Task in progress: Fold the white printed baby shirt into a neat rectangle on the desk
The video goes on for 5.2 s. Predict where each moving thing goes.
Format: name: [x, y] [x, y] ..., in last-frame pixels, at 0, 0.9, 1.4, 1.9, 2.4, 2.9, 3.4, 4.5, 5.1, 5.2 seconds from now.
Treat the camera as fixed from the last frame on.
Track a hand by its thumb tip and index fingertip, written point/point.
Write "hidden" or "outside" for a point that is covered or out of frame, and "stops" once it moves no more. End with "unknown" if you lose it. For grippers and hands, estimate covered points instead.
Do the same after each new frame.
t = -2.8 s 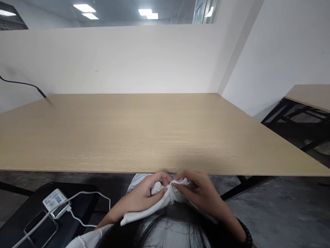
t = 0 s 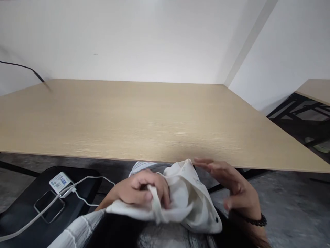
white printed baby shirt: hidden [173, 182] [173, 131] [166, 130] [167, 134] stops
right hand: [222, 208]/[208, 169] [242, 172]/[241, 171] [189, 108]/[195, 110] [204, 118]/[210, 117] [168, 119]/[165, 119] [168, 119]/[167, 119] [167, 119]/[165, 120] [166, 120]/[166, 119] [165, 128]/[172, 125] [166, 130]/[172, 126]

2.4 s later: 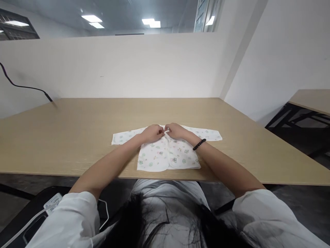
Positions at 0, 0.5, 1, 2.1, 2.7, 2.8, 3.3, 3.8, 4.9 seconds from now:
left hand: [165, 135]/[163, 136] [166, 134]/[164, 134] [166, 134]/[165, 134] [165, 133]/[163, 134] [165, 135]/[162, 134] [165, 135]/[162, 136] [167, 143]/[165, 143] [168, 143]/[164, 144] [165, 146]/[160, 145]
right hand: [168, 133]/[165, 133] [168, 133]/[167, 133] [167, 133]/[165, 134] [166, 135]/[167, 134] [166, 142]/[172, 139] [167, 144]/[173, 141] [172, 142]/[173, 143] [172, 142]/[170, 142] [164, 151]/[174, 149]

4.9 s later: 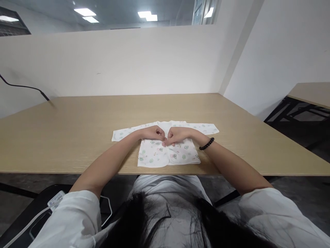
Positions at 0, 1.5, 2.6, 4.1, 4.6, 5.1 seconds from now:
left hand: [165, 142]/[161, 141] [167, 149]/[161, 148] [164, 151]/[164, 149] [165, 148]/[162, 147] [162, 144]/[158, 142] [134, 133]/[131, 130]
right hand: [164, 147]/[175, 144] [167, 151]/[170, 149] [168, 152]/[170, 150] [168, 150]/[172, 148] [173, 141]/[175, 138] [200, 124]/[200, 123]

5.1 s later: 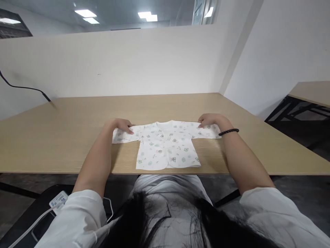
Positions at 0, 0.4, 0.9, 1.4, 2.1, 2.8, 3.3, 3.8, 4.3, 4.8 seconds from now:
white printed baby shirt: [167, 144] [162, 110] [167, 147] [166, 146] [170, 144] [167, 158] [167, 159] [170, 156] [171, 147] [172, 148]
left hand: [134, 133]/[132, 130] [119, 108]/[118, 107] [115, 155]/[111, 153] [109, 143]/[102, 145] [158, 168]/[157, 143] [138, 170]/[151, 169] [138, 172]/[144, 169] [143, 160]/[145, 158] [148, 149]/[147, 145] [148, 146]/[153, 142]
right hand: [200, 124]/[201, 123] [210, 101]/[208, 102] [229, 148]/[229, 150] [209, 139]/[210, 127] [197, 146]/[195, 142] [200, 177]/[189, 152] [191, 173]/[181, 154] [199, 155]/[195, 158] [198, 149]/[195, 148] [198, 152]/[194, 148]

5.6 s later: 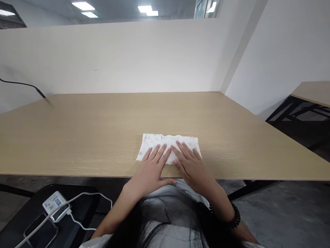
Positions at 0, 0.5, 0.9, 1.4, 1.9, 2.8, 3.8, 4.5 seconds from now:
white printed baby shirt: [169, 147] [171, 150] [172, 151] [174, 172] [176, 225] [175, 232] [173, 223] [183, 205]
left hand: [176, 182]/[172, 150] [152, 181]/[149, 150] [152, 184]/[151, 153] [138, 183]/[150, 184] [145, 207]/[145, 232] [171, 219]/[176, 225] [174, 203]/[171, 204] [174, 196]/[181, 196]
right hand: [175, 162]/[172, 146] [192, 166]/[195, 147] [193, 170]/[196, 147] [206, 181]/[202, 177] [216, 226]/[204, 229] [184, 228]/[179, 223] [177, 212]/[178, 211] [191, 170]/[193, 173]

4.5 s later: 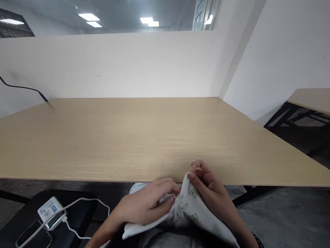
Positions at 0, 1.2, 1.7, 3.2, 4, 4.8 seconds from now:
white printed baby shirt: [183, 209] [157, 198] [176, 198] [182, 215] [178, 223] [205, 216]
left hand: [174, 200]/[181, 200] [157, 173]/[164, 173] [169, 197]/[174, 192] outside [152, 200]/[166, 181] [149, 220]/[150, 183]
right hand: [190, 173]/[192, 176] [171, 212]/[162, 197] [176, 182]/[175, 184] [229, 218]/[207, 200] [182, 206]/[178, 205] unknown

